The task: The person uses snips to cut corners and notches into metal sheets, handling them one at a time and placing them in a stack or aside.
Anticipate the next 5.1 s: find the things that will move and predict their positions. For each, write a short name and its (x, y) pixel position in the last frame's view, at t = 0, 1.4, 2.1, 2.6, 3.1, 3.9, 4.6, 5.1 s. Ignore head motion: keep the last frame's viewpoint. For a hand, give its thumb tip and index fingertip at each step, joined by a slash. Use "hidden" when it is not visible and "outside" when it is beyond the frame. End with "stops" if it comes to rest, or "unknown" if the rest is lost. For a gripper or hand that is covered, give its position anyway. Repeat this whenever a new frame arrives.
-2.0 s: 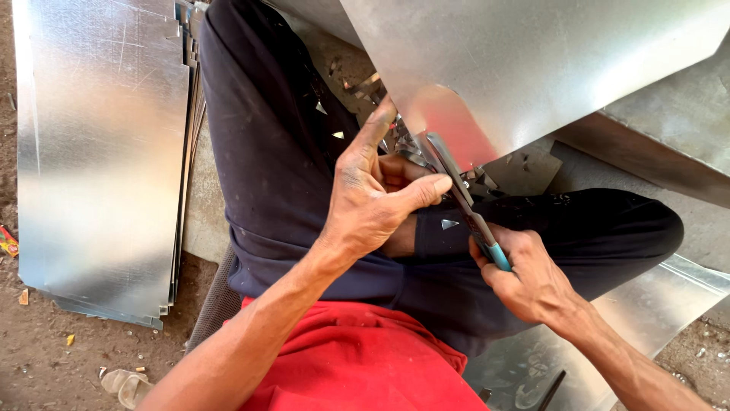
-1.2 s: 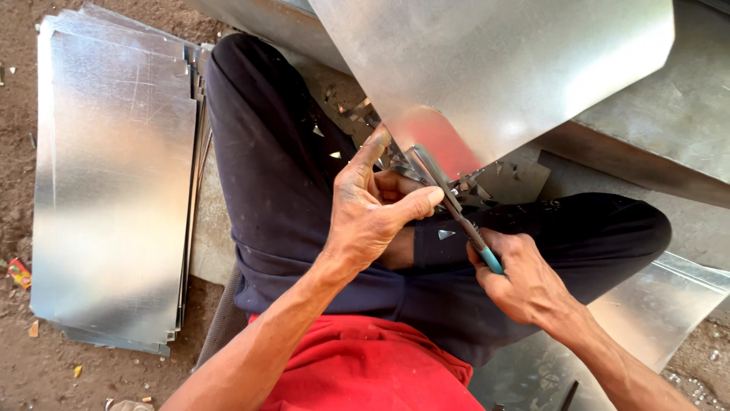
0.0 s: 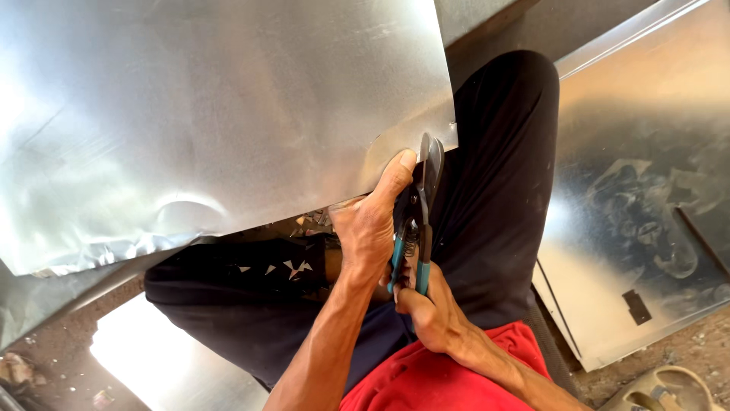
tin snips with teal handles: (420, 219) (406, 245) (398, 232) (388, 233) (362, 230) (447, 270) (446, 223) (487, 285)
metal sheet with a crumpled edge: (217, 114) (209, 132) (216, 136) (263, 94) (281, 88) (345, 55) (675, 152) (686, 135)
left hand: (406, 160)/(401, 157) (349, 188)/(340, 175) (353, 188)/(346, 177) (247, 252)/(237, 228) (261, 257)/(237, 223) (447, 257)/(446, 238) (698, 331)/(679, 285) (519, 248)/(509, 252)
right hand: (404, 293)/(389, 281) (418, 323)/(395, 291) (407, 304)/(393, 292) (448, 290)/(415, 257) (408, 269)/(393, 252) (441, 294)/(440, 288) (453, 289)/(444, 282) (671, 277)/(648, 275)

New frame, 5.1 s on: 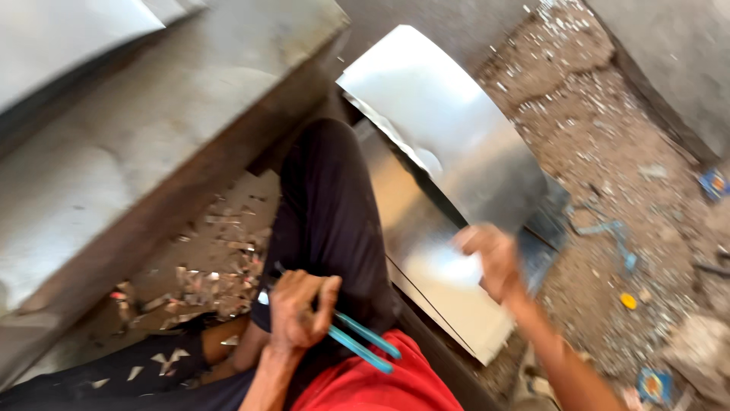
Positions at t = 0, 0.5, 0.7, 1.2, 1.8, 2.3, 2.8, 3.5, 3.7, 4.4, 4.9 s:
tin snips with teal handles: (325, 320) (332, 315) (330, 305) (342, 300) (253, 315) (310, 296) (286, 279) (214, 348) (179, 364) (178, 356) (331, 268)
thin dark metal rod: hidden (498, 265) (485, 307) (436, 257) (417, 259) stops
left hand: (337, 276)/(333, 283) (336, 271)/(331, 280) (341, 258)/(337, 270) (367, 243)/(352, 261) (292, 277)/(273, 301) outside outside outside outside outside outside
right hand: (469, 243)/(460, 248) (502, 275)/(505, 284) (483, 324)/(492, 336) (454, 282)/(456, 275) (301, 364)/(311, 348) (349, 331)/(328, 326) (330, 309)/(316, 311) (256, 361)/(248, 344) (216, 386)/(214, 360) (211, 355)/(216, 341) (369, 295)/(364, 290)

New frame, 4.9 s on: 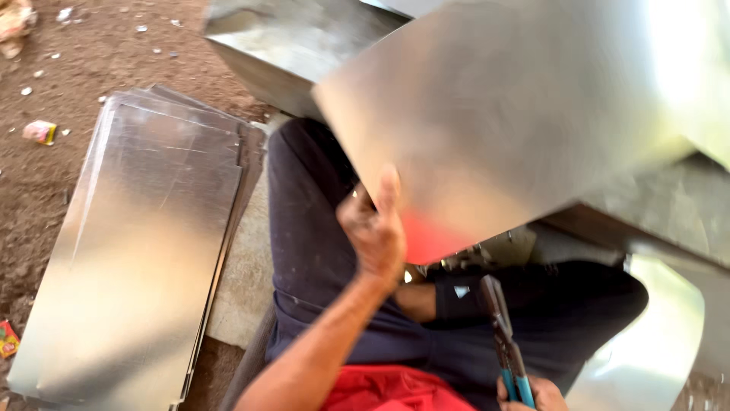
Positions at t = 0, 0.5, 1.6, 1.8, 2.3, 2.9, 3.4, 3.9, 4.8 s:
tin snips with teal handles: (505, 346) (484, 314) (465, 282) (479, 304) (542, 339) (546, 336) (506, 327) (488, 290) (492, 301)
metal sheet with a pale stain: (513, 114) (507, 144) (512, 178) (531, 182) (526, 161) (527, 169) (538, 164) (543, 150) (549, 157)
left hand: (401, 172)/(406, 198) (409, 198)/(411, 190) (443, 172)/(421, 199) (480, 168)/(453, 203) (590, 274)/(582, 272) (591, 275)/(583, 270) (490, 214)/(478, 187) (469, 228)/(457, 173) (476, 228)/(482, 208)
right hand: (503, 399)/(500, 389) (491, 380)/(469, 349) (480, 335)/(476, 329) (503, 363)/(494, 352) (518, 392)/(503, 366) (522, 387)/(511, 376) (514, 396)/(486, 342) (501, 350)/(467, 297) (504, 362)/(491, 349)

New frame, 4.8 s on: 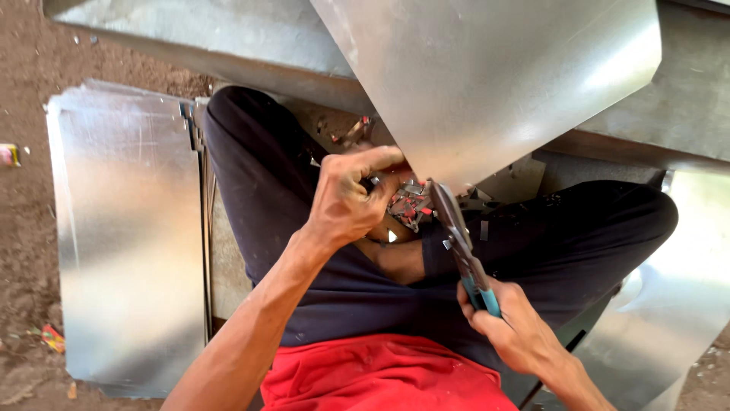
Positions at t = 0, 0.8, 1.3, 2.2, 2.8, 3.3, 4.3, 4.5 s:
tin snips with teal handles: (462, 251) (536, 270) (554, 266) (512, 289) (493, 281) (430, 233) (435, 224) (468, 228)
metal sheet with a pale stain: (490, 69) (566, 35) (573, 34) (499, 12) outside (511, 25) (476, 49) (373, 69)
left hand: (413, 177)/(416, 152) (619, 217)/(611, 212) (612, 220)/(606, 214) (549, 219)/(547, 209) (588, 240)/(589, 182) (354, 153)/(358, 149) (344, 97)/(359, 121) (380, 135)/(388, 148)
right hand: (477, 316)/(466, 303) (496, 311)/(487, 272) (507, 305)/(501, 296) (492, 344)/(481, 340) (475, 329)/(465, 312) (430, 303)/(416, 284) (439, 277)/(440, 275) (461, 291)/(447, 265)

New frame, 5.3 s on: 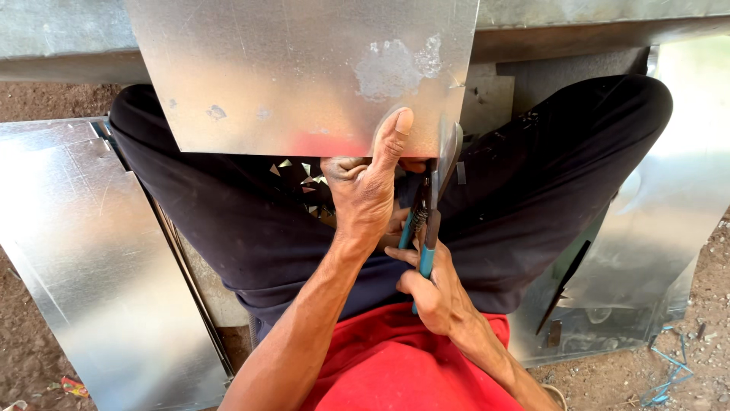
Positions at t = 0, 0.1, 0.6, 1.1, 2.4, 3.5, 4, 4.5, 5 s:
tin snips with teal handles: (432, 208) (431, 206) (427, 198) (414, 196) (447, 184) (352, 196) (397, 210) (386, 199) (428, 222)
metal sheet with a pale stain: (308, 69) (306, 69) (307, 75) (287, 79) outside (226, 64) (271, 26) (308, 26) (267, 27)
left hand: (405, 129)/(401, 113) (404, 128)/(400, 113) (401, 129)/(401, 120) (355, 134)/(357, 128) (310, 183)/(300, 171) (232, 232)/(196, 185) (269, 203)/(232, 149) (298, 184)/(256, 134) (310, 190)/(253, 140)
right hand: (409, 280)/(392, 219) (407, 279)/(391, 221) (399, 259)/(389, 246) (392, 252)/(389, 244) (485, 246)/(461, 215) (403, 251)/(383, 229) (416, 282)/(387, 235) (402, 274)/(386, 243) (440, 298)/(427, 287)

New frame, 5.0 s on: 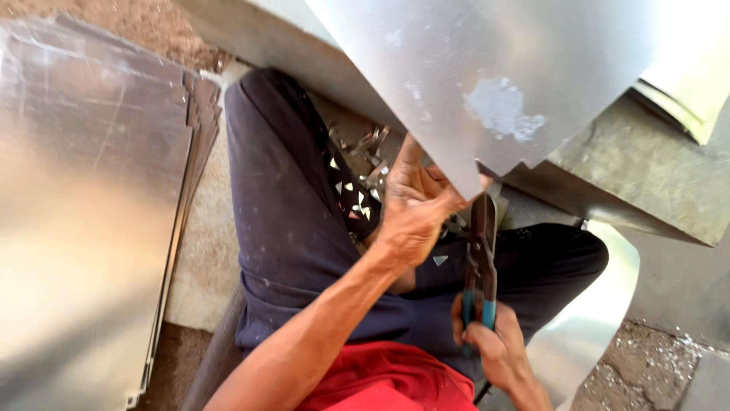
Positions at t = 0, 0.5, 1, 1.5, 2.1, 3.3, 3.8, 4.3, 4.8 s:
tin snips with teal handles: (481, 263) (461, 286) (512, 297) (546, 299) (529, 296) (453, 235) (437, 285) (424, 286) (455, 270)
metal sheet with a pale stain: (490, 69) (519, 49) (573, 97) (608, 144) (596, 153) (606, 143) (647, 100) (645, 43) outside
left hand: (472, 187)/(454, 131) (447, 165)/(448, 152) (523, 211)/(525, 213) (598, 235)/(600, 246) (597, 239)/(589, 235) (457, 179)/(442, 154) (568, 94)/(526, 56) (646, 171)/(612, 186) (580, 64)/(569, 115)
right hand: (471, 328)/(456, 317) (454, 346)/(440, 330) (484, 339)/(472, 314) (507, 340)/(504, 313) (493, 338)/(492, 317) (449, 291)/(440, 273) (432, 333)/(428, 328) (422, 309)/(419, 302) (442, 311)/(434, 299)

